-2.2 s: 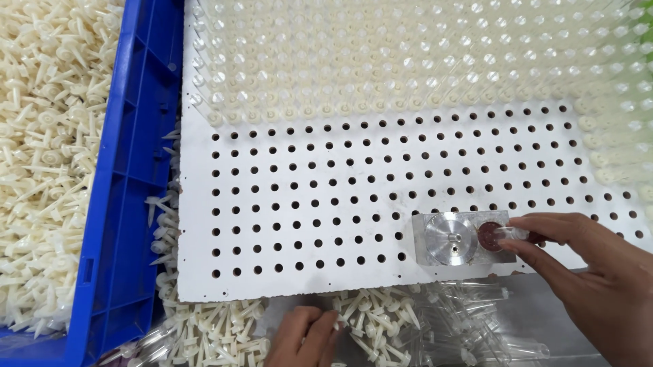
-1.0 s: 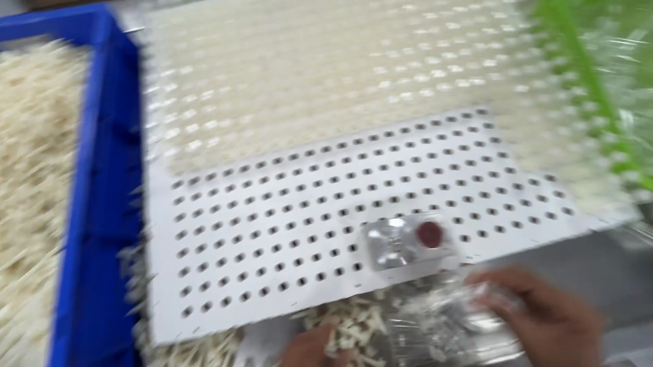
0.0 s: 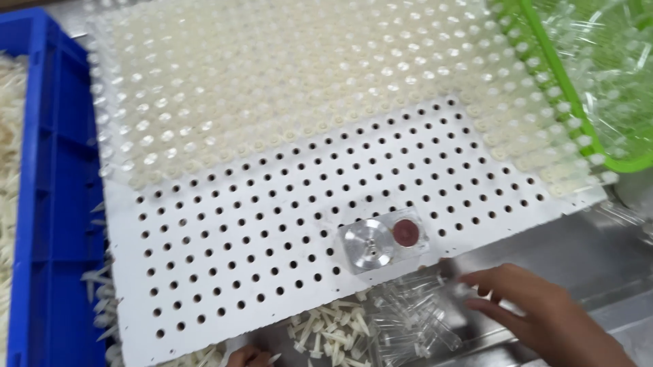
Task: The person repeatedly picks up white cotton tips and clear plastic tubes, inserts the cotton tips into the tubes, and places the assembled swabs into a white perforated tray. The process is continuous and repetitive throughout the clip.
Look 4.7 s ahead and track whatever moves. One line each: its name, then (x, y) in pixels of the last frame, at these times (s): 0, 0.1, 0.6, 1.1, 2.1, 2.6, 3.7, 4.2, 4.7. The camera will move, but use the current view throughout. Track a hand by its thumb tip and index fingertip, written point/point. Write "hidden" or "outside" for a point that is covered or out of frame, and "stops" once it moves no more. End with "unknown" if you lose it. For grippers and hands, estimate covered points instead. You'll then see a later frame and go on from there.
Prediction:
clear plastic tube: (464, 293) (457, 271) (385, 241) (376, 324) (537, 202) (541, 186) (587, 248) hidden hidden
white swab tip: (272, 359) (278, 356) (284, 358) (325, 355) (514, 202) (516, 200) (535, 245) hidden hidden
left hand: (269, 358)/(266, 350) (275, 357)/(271, 349) outside/(276, 353) (315, 363)/(315, 348) (292, 344)/(287, 333) (298, 334)/(291, 313) unknown
right hand: (479, 308)/(466, 280) (469, 288)/(463, 255) (412, 242)/(403, 220) (410, 315)/(399, 290) (535, 223)/(539, 201) (547, 168)/(548, 160) (591, 280)/(584, 262) (557, 191)/(569, 144) (446, 293)/(442, 259)

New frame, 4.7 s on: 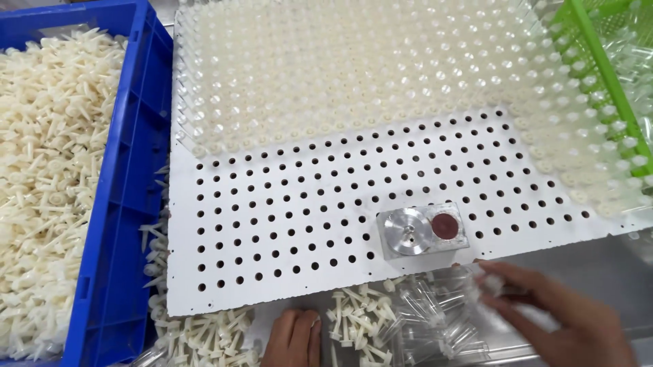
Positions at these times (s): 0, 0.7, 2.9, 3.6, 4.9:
clear plastic tube: (482, 283) (457, 227) hidden hidden hidden
clear plastic tube: hidden hidden (479, 295) (458, 232) (577, 232)
white swab tip: hidden hidden (319, 353) (329, 345) (546, 230)
left hand: (316, 326)/(314, 316) (321, 335)/(320, 321) (308, 348)/(308, 341) (324, 354)/(325, 339) (333, 359)/(321, 332)
right hand: (491, 303)/(490, 269) (469, 238)/(464, 214) (490, 318)/(491, 295) (467, 242)/(461, 218) (583, 250)/(592, 232)

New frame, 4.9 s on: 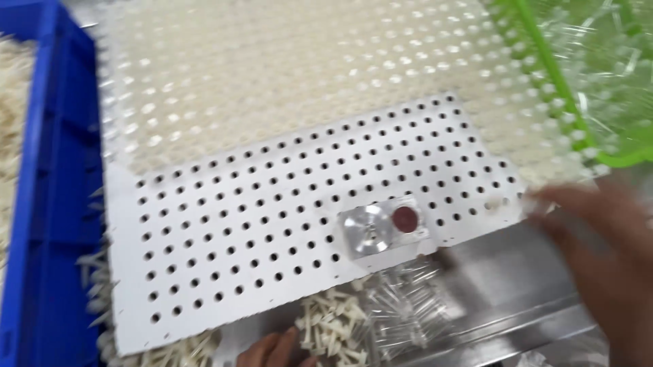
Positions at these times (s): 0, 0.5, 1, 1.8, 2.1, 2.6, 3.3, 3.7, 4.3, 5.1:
clear plastic tube: (520, 203) (595, 164) (564, 184) hidden hidden hidden hidden hidden hidden hidden
white swab tip: (494, 204) (554, 182) (541, 189) hidden hidden hidden hidden hidden hidden hidden
clear plastic tube: hidden hidden hidden hidden (429, 313) (444, 283) (411, 213) (382, 335) (378, 335) hidden
right hand: (527, 221)/(534, 201) (578, 165)/(589, 145) (559, 179)/(564, 170) (573, 226)/(563, 218) (458, 326)/(435, 309) (462, 304)/(451, 266) (418, 217)/(410, 196) (409, 329)/(397, 310) (396, 331)/(393, 317) (548, 225)/(554, 202)

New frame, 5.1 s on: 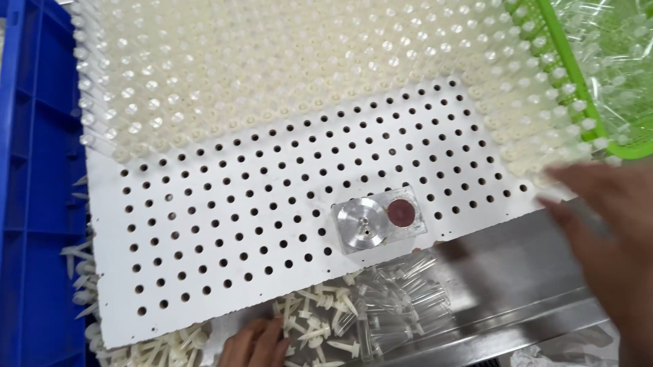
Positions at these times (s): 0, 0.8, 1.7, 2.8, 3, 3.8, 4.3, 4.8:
clear plastic tube: hidden (433, 221) (398, 266) (560, 174) (551, 176) hidden hidden hidden
white swab tip: hidden hidden (308, 347) (528, 177) (522, 176) hidden hidden hidden
clear plastic tube: hidden hidden hidden hidden hidden (384, 280) (391, 207) (391, 207)
left hand: (286, 342)/(278, 320) (265, 347)/(269, 319) (297, 355)/(299, 341) unknown
right hand: (537, 210)/(544, 187) (439, 240)/(433, 212) (409, 268)/(397, 248) (565, 188)/(560, 181) (564, 174)/(568, 167) (394, 304)/(397, 277) (406, 209)/(401, 186) (399, 213)/(399, 192)

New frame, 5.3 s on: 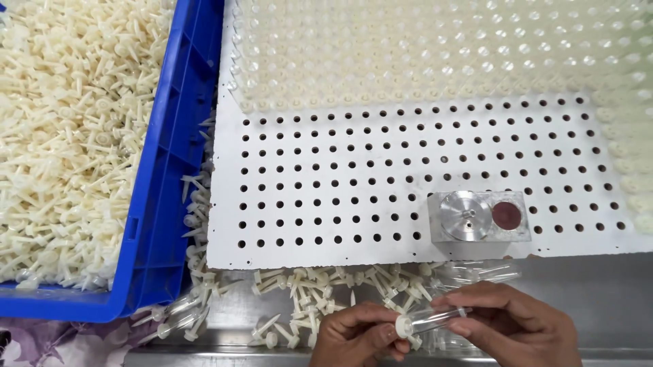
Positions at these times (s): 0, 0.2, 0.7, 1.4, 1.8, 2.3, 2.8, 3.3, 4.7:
clear plastic tube: (437, 319) (435, 324) (510, 289) hidden hidden hidden hidden hidden hidden
white swab tip: (403, 326) (409, 330) (470, 293) hidden hidden hidden hidden hidden hidden
clear plastic tube: hidden hidden hidden hidden hidden (532, 274) (543, 250) (533, 244) (526, 215)
left hand: (389, 327)/(395, 316) (401, 335)/(399, 326) (438, 326)/(412, 268) (457, 251)/(446, 173) (380, 257)/(378, 220) (314, 323)/(320, 294) (328, 312)/(336, 290) (358, 317)/(364, 292) (350, 250)/(348, 239)
right hand: (461, 321)/(458, 299) (456, 323)/(455, 308) (541, 290)/(543, 276) (633, 116)/(648, 96) (538, 304)/(525, 274) (521, 290)/(527, 259) (538, 257)/(547, 232) (533, 248)/(543, 220) (535, 226)/(539, 200)

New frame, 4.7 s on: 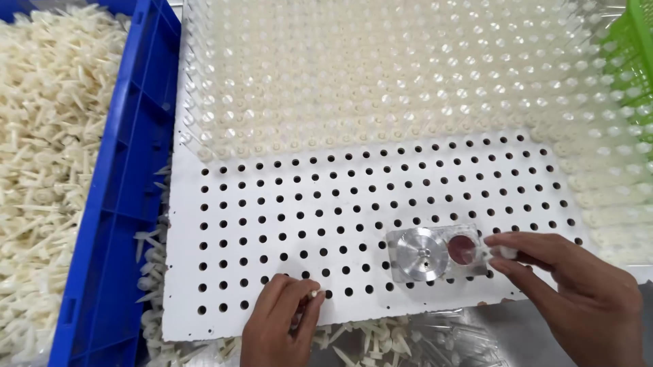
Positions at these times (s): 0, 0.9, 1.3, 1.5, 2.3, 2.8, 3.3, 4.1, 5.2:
clear plastic tube: (493, 252) (430, 345) (416, 343) (418, 338) hidden hidden hidden hidden hidden
white swab tip: (314, 294) (382, 354) (389, 354) (397, 348) hidden hidden hidden hidden hidden
clear plastic tube: hidden hidden hidden hidden hidden hidden (523, 282) (491, 245) outside
white swab tip: hidden hidden hidden hidden hidden hidden hidden (346, 333) outside
left hand: (319, 297)/(316, 286) (368, 350)/(377, 340) (379, 366)/(378, 356) (387, 359)/(386, 350) (303, 362)/(303, 345) outside/(316, 341) (321, 361)/(316, 345) (344, 360)/(346, 347) outside
right hand: (503, 263)/(504, 236) (455, 347)/(453, 322) (432, 343)/(437, 331) (434, 330)/(436, 326) (555, 191)/(563, 160) (490, 353)/(479, 313) (531, 294)/(538, 264) (502, 253)/(504, 228) outside/(436, 351)

